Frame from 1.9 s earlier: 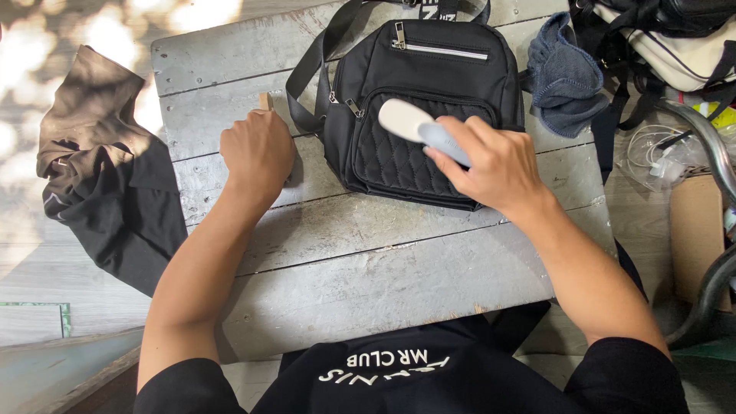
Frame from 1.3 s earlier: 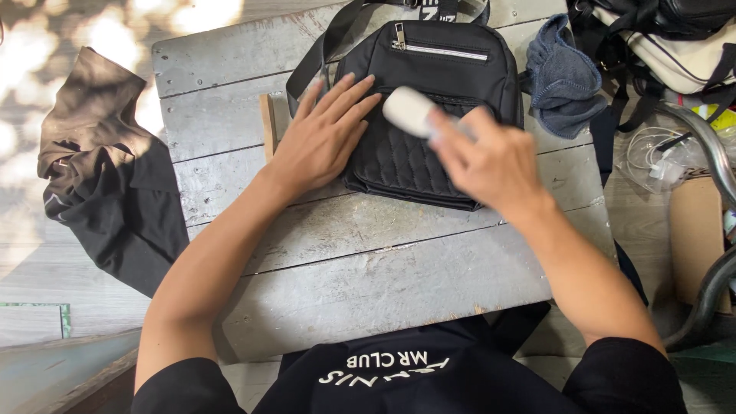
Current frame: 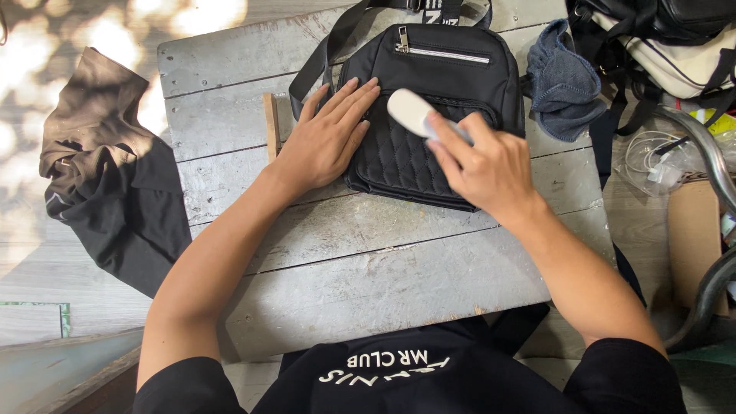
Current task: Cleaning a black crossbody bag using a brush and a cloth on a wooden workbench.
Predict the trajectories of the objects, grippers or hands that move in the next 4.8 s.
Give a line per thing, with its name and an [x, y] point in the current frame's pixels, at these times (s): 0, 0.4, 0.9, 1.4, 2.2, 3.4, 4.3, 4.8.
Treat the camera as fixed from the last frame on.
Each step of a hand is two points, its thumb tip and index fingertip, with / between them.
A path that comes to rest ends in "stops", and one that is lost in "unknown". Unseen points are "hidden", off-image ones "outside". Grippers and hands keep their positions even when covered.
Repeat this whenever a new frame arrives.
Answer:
white plastic brush: [434, 123] [427, 136] [415, 153] [437, 123] [455, 118] [452, 125] [434, 172] [485, 125]
right hand: [430, 146]/[429, 113] [426, 155]/[421, 128] [416, 167]/[405, 146] [434, 139]/[428, 110] [453, 130]/[447, 108] [443, 141]/[439, 110] [439, 182]/[420, 163] [486, 137]/[476, 111]

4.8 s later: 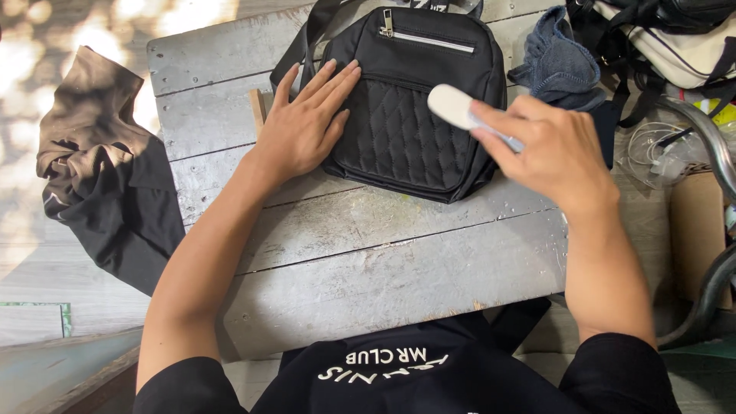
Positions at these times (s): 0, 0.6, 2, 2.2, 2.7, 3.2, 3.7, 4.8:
white plastic brush: [476, 118] [464, 147] [395, 192] [389, 201] [375, 235] [379, 249] stops
wooden brush: [259, 117] [259, 117] [259, 117] [258, 109] [258, 95] [389, 142] [455, 140] [431, 109]
right hand: [480, 132]/[470, 105] [472, 159]/[454, 134] [409, 205]/[388, 188] [398, 215]/[385, 195] [383, 243]/[361, 240] [397, 204]/[394, 183] [432, 155]/[406, 159] [432, 116]/[419, 90]

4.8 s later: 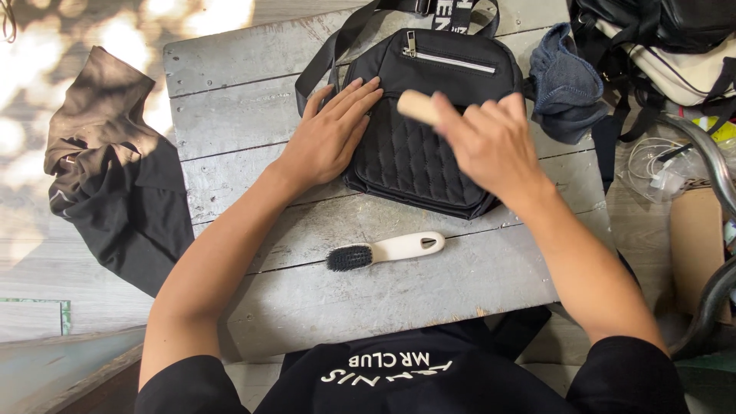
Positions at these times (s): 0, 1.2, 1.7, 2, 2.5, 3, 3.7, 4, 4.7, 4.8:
black crossbody bag: [429, 121] [431, 118] [417, 109] [415, 107] [412, 106] stops
wooden brush: [443, 117] [415, 181] [439, 160] [432, 188] [487, 138] [419, 196] [410, 183] [404, 187] [399, 176] [390, 153]
left hand: [366, 120]/[384, 90] [376, 130]/[385, 89] [357, 112]/[369, 72] [356, 109]/[368, 72] [352, 108]/[364, 70] [352, 107]/[364, 69] [350, 107]/[362, 70] [349, 107]/[363, 70] [402, 198]/[407, 147] [391, 165]/[377, 141]
right hand: [440, 124]/[429, 99] [412, 184]/[397, 161] [433, 159]/[413, 139] [432, 198]/[413, 177] [489, 145]/[479, 122] [425, 206]/[405, 182] [415, 191]/[395, 176] [409, 193]/[393, 177] [408, 194]/[406, 173] [423, 174]/[443, 143]

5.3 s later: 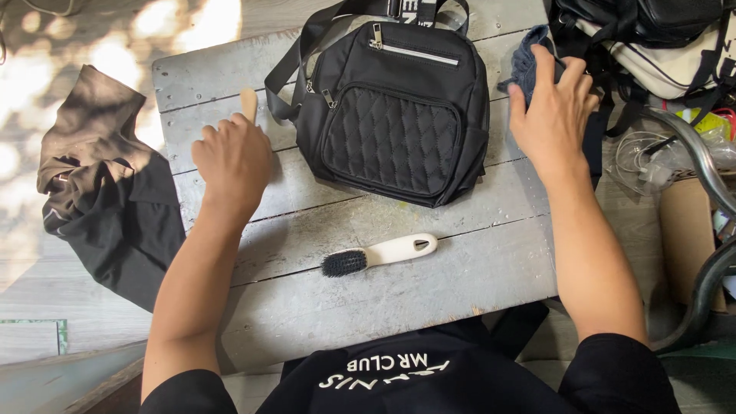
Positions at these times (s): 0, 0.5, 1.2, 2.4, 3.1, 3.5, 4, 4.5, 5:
white plastic brush: [378, 253] [378, 253] [378, 253] [378, 253] [378, 253] [375, 255] [384, 196] [473, 89] [467, 91]
wooden brush: [247, 121] hidden hidden hidden [273, 136] [273, 136] [273, 136] [273, 136] [254, 134]
blue cloth: [536, 69] [405, 112] [364, 170] [441, 133] [512, 72] [533, 82] stops
left hand: [252, 130]/[242, 141] [320, 110]/[323, 80] [324, 113]/[327, 81] [326, 112]/[329, 81] [375, 170]/[368, 148] [399, 196]/[409, 160] [385, 221]/[402, 169] [378, 204]/[387, 167] [259, 153]/[245, 148]
right hand: [514, 88]/[538, 48] [400, 135]/[403, 98] [365, 188]/[343, 168] [444, 155]/[424, 131] [480, 90]/[506, 37] [378, 275]/[386, 244] [406, 214]/[402, 207] [462, 99]/[499, 71] [462, 114]/[489, 91]

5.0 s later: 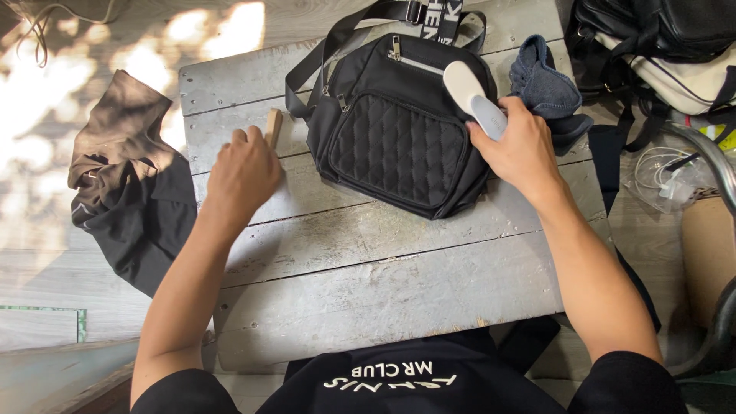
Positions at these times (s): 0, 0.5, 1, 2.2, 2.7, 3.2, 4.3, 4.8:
black crossbody bag: [403, 124] [380, 169] [368, 160] [354, 157] stops
white plastic brush: [477, 103] [437, 168] [464, 141] [423, 143] [424, 142] [423, 143] [431, 188] [433, 162]
wooden brush: [269, 140] [319, 130] [325, 94] [339, 180] [424, 291] [417, 297] [405, 303] [405, 303]
left hand: [273, 159]/[260, 153] [315, 148]/[315, 126] [325, 111]/[322, 94] [360, 175]/[323, 170] [415, 292]/[414, 290] [430, 314]/[413, 293] [401, 210]/[362, 118] [403, 210]/[362, 117]
right hand: [471, 127]/[499, 105] [432, 193]/[469, 136] [455, 183]/[470, 147] [432, 159]/[420, 129] [436, 157]/[425, 128] [434, 158]/[420, 129] [435, 208]/[421, 172] [435, 186]/[426, 152]

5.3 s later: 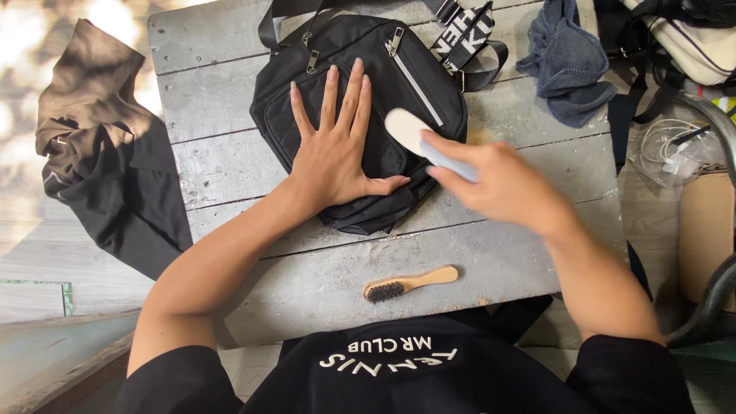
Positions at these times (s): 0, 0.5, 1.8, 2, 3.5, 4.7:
white plastic brush: [430, 147] [459, 147] [380, 81] [388, 91] [402, 66] [446, 127]
left hand: [411, 186]/[365, 79] [412, 187]/[366, 80] [395, 148]/[325, 62] [396, 150]/[324, 62] [397, 153]/[339, 68] [399, 152]/[335, 68]
right hand: [437, 177]/[423, 136] [466, 170]/[449, 134] [388, 108]/[378, 71] [394, 116]/[386, 79] [402, 89]/[397, 47] [453, 150]/[446, 115]

